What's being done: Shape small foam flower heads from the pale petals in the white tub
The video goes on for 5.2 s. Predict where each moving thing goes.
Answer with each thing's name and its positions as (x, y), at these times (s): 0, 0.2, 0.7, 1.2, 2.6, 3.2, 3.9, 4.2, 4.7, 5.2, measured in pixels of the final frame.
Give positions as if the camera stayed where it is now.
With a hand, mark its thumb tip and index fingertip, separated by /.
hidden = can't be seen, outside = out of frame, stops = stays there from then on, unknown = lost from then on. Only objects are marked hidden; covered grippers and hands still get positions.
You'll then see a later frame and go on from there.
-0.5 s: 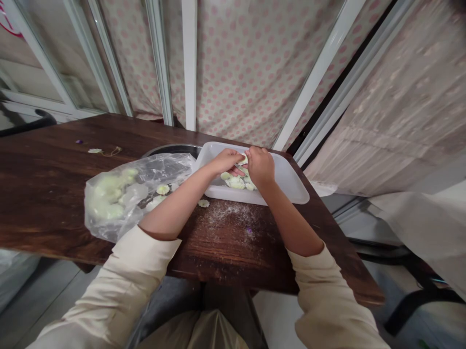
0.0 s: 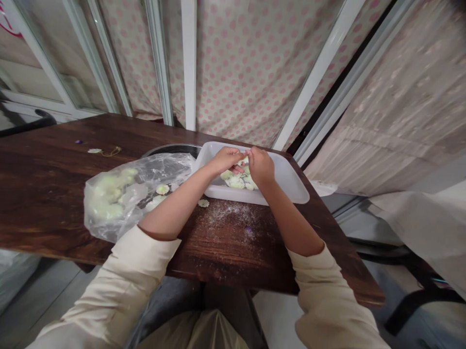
pale foam flower petal: hidden (230, 150) (232, 153) (231, 152) (226, 148) hidden hidden hidden (242, 154) (241, 158)
left hand: (247, 153)/(240, 161) (244, 153)/(233, 156) (246, 157)/(231, 156) (247, 155)/(229, 155) (240, 143)/(230, 153) unknown
right hand: (249, 150)/(248, 158) (250, 150)/(250, 159) (245, 151)/(244, 160) (247, 151)/(245, 159) (252, 147)/(246, 157) (235, 159)/(238, 160) (242, 154)/(250, 166) (238, 156)/(238, 161) (247, 149)/(246, 156) (246, 150)/(247, 158)

